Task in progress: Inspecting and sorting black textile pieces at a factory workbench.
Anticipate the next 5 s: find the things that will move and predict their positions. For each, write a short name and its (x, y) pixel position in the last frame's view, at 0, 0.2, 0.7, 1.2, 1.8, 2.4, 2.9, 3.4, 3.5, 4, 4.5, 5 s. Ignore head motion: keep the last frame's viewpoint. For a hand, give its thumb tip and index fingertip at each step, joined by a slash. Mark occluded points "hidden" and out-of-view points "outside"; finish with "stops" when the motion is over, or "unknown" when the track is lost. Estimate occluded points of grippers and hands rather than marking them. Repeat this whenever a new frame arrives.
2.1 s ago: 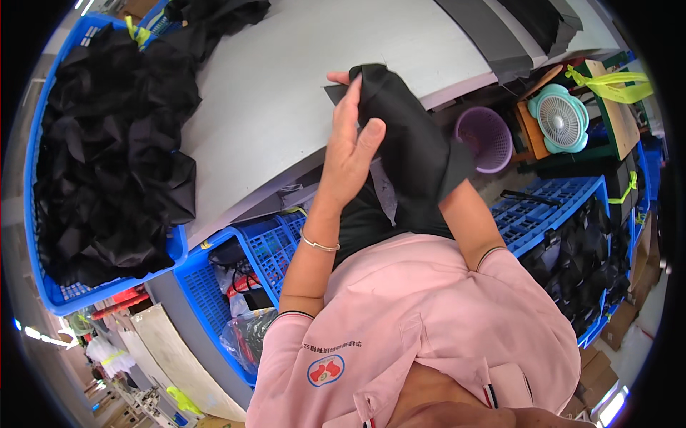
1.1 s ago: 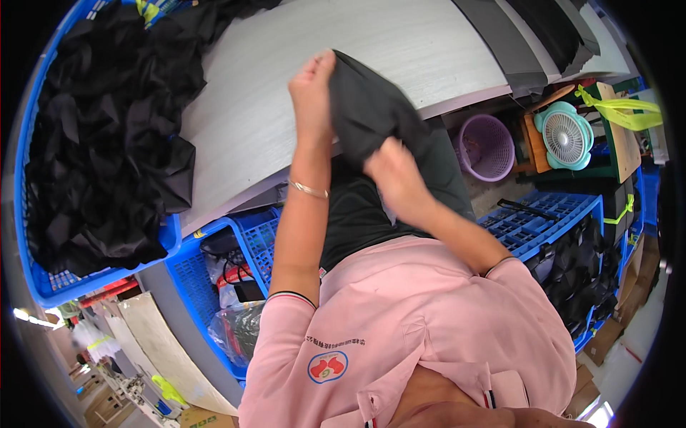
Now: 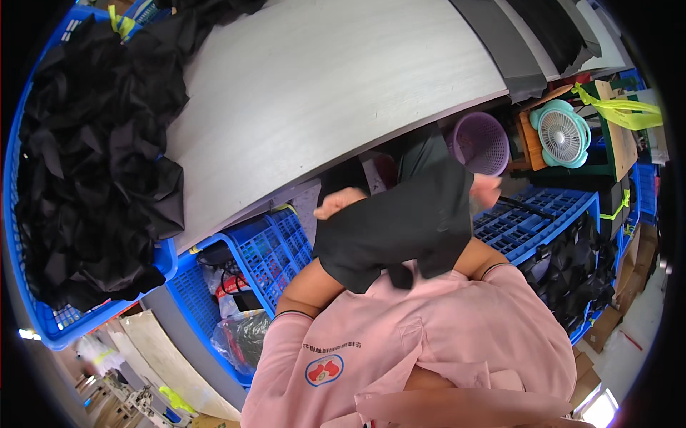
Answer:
black fabric sleeve with strap loop: (394, 227) (364, 212) (356, 213) (360, 212) (345, 173) (347, 188) (357, 201) (348, 202) (327, 187) (329, 89) (329, 93) (349, 86)
left hand: (421, 216)/(418, 178) (386, 100)/(388, 88) (324, 121)/(324, 108) (369, 159)/(346, 127) (384, 163)/(368, 126) (386, 180)/(380, 145) (382, 199)/(373, 163) (355, 197)/(351, 163) (323, 192)/(323, 160) (303, 168)/(303, 152) (279, 117)/(302, 97) (324, 107)/(338, 89)
right hand: (365, 181)/(358, 182) (367, 187)/(358, 180) (390, 166)/(402, 136) (438, 158)/(429, 169) (395, 155)/(411, 125) (395, 175)/(388, 160) (406, 172)/(392, 148) (408, 185)/(409, 183) (412, 206)/(419, 201) (410, 65)/(410, 54) (373, 113)/(364, 100) (387, 106)/(378, 99)

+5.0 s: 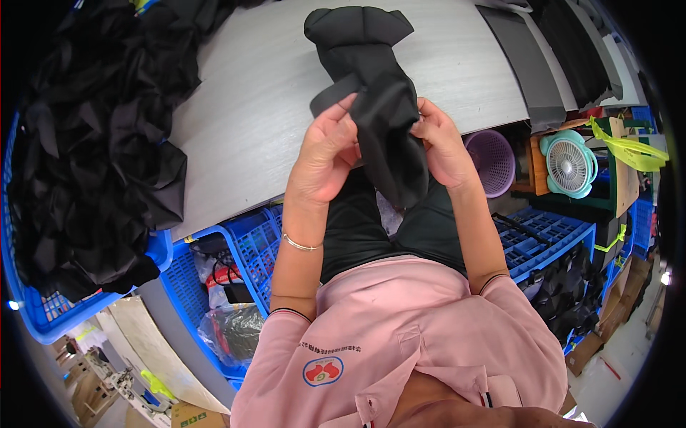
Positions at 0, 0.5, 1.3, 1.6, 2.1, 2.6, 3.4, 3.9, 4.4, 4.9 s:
black fabric sleeve with strap loop: (375, 94) (362, 98) (359, 76) (354, 65) (347, 63) (347, 63) (347, 63) (347, 63) (346, 58) (405, 77)
flat dark gray insert panel: (528, 64) (528, 64) (528, 64) (528, 64) (528, 64) (528, 50) (478, 175) (445, 184) (408, 188) (414, 170)
left hand: (351, 117)/(363, 96) (348, 144)/(344, 121) (350, 125)/(314, 105) (320, 113)/(284, 89) (330, 163)/(304, 142) (380, 186)/(373, 164) (453, 190)/(482, 172) (460, 210)/(466, 197) (325, 134)/(325, 101) (373, 142)/(400, 120)
right hand: (410, 121)/(402, 112) (420, 125)/(400, 107) (394, 123)/(407, 91) (421, 104)/(431, 73) (526, 81)/(530, 78) (528, 83)/(528, 76) (462, 241)/(461, 234) (463, 219)/(484, 197) (435, 213)/(435, 182) (432, 180)/(437, 159)

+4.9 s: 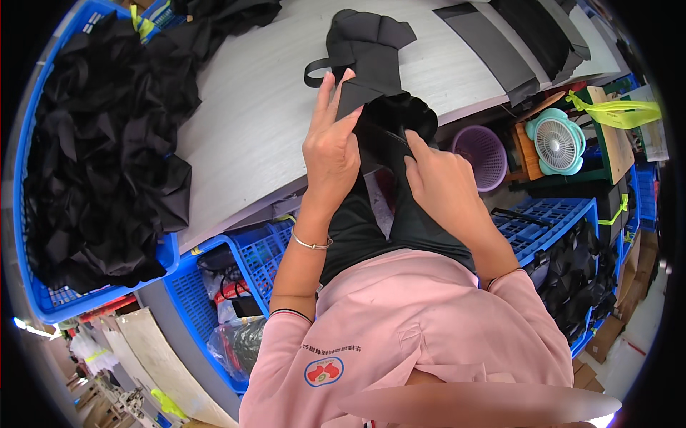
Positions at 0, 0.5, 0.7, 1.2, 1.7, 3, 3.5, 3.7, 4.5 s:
black fabric sleeve with strap loop: (372, 75) (398, 95) (408, 89) (412, 91) (401, 94) (404, 77) (394, 71) (385, 69) (376, 80)
left hand: (348, 130)/(368, 108) (396, 190)/(380, 135) (408, 171)/(381, 111) (396, 161)/(408, 120) (392, 162)/(387, 121) (399, 161)/(407, 169) (400, 141)/(414, 148) (396, 141)/(411, 153) (362, 133)/(345, 113)
right hand: (408, 160)/(410, 140) (418, 112)/(407, 102) (428, 102)/(415, 96) (431, 109)/(412, 98) (420, 105)/(403, 98) (395, 133)/(391, 117) (395, 114)/(396, 97) (387, 116)/(392, 114) (366, 140)/(369, 132)

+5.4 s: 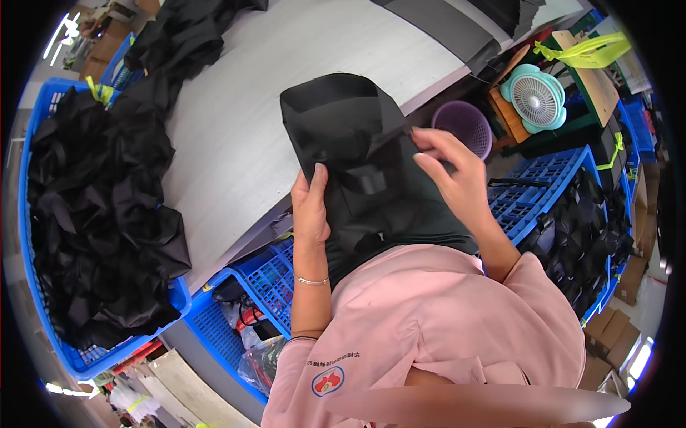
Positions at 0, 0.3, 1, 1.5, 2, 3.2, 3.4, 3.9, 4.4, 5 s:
black fabric sleeve with strap loop: (359, 160) (372, 182) (383, 189) (376, 164) (371, 171) (415, 186) (416, 164) (576, 228) hidden hidden
left hand: (319, 166)/(321, 151) (334, 181)/(349, 167) (338, 176)/(362, 162) (345, 184)/(314, 152) (315, 172)/(338, 175) (380, 171)/(392, 171) (375, 158)/(399, 155) (447, 193)/(442, 166) (413, 193)/(415, 185) (243, 76)/(235, 70)
right hand: (420, 162)/(416, 148) (409, 172)/(394, 165) (410, 177)/(397, 166) (394, 135)/(398, 132) (394, 150)/(392, 140) (459, 163)/(443, 171) (482, 215)/(461, 188) (570, 269)/(573, 269) (568, 321)/(574, 331) (394, 83)/(395, 65)

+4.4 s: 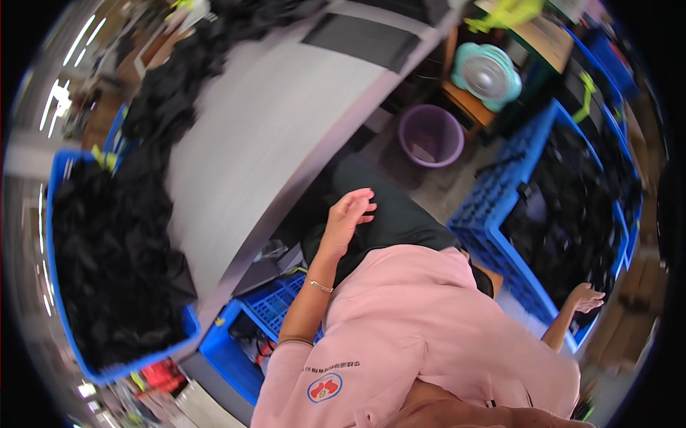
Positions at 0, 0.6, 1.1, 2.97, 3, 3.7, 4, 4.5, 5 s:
black fabric sleeve with strap loop: hidden (173, 129) (186, 118) (256, 185) (255, 186) (284, 199) (328, 207) (275, 216) (286, 213)
left hand: (361, 200)/(367, 193) (215, 146)/(210, 143) (202, 133)/(199, 128) (232, 166)/(235, 165) (239, 166)/(242, 167) (268, 192)/(283, 181) (304, 220)/(314, 210) (283, 250)/(288, 238) (302, 259)/(308, 248)
right hand: (602, 280)/(611, 289) (321, 115)/(317, 101) (315, 129)/(305, 120) (324, 185)/(322, 171) (317, 179)/(317, 156) (287, 148)/(289, 160) (288, 207)/(290, 209) (319, 166)/(319, 162) (305, 154)/(302, 148)

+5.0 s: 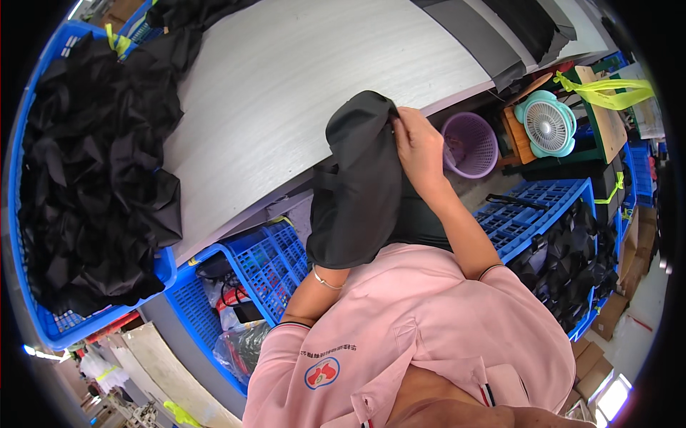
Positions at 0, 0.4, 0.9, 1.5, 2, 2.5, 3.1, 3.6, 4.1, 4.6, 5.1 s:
black fabric sleeve with strap loop: (359, 182) (341, 186) (338, 180) (332, 206) (320, 188) (316, 173) (309, 189) (306, 84) (327, 71) (337, 69) (338, 55)
left hand: (328, 228)/(343, 219) (304, 205)/(317, 195) (310, 223)/(323, 213) (311, 222)/(325, 212) (324, 219)/(337, 209) (310, 214)/(323, 204) (306, 192)/(306, 177) (309, 158)/(309, 136) (301, 104)/(291, 88) (328, 105)/(323, 102) (315, 103)/(277, 76)
right hand: (398, 119)/(398, 111) (389, 117)/(380, 104) (383, 119)/(384, 90) (400, 152)/(407, 167) (384, 156)/(378, 131) (398, 138)/(396, 129) (398, 182)/(398, 170) (387, 24)/(383, 3) (371, 101)/(367, 88) (377, 94)/(383, 88) (396, 78)/(399, 53)

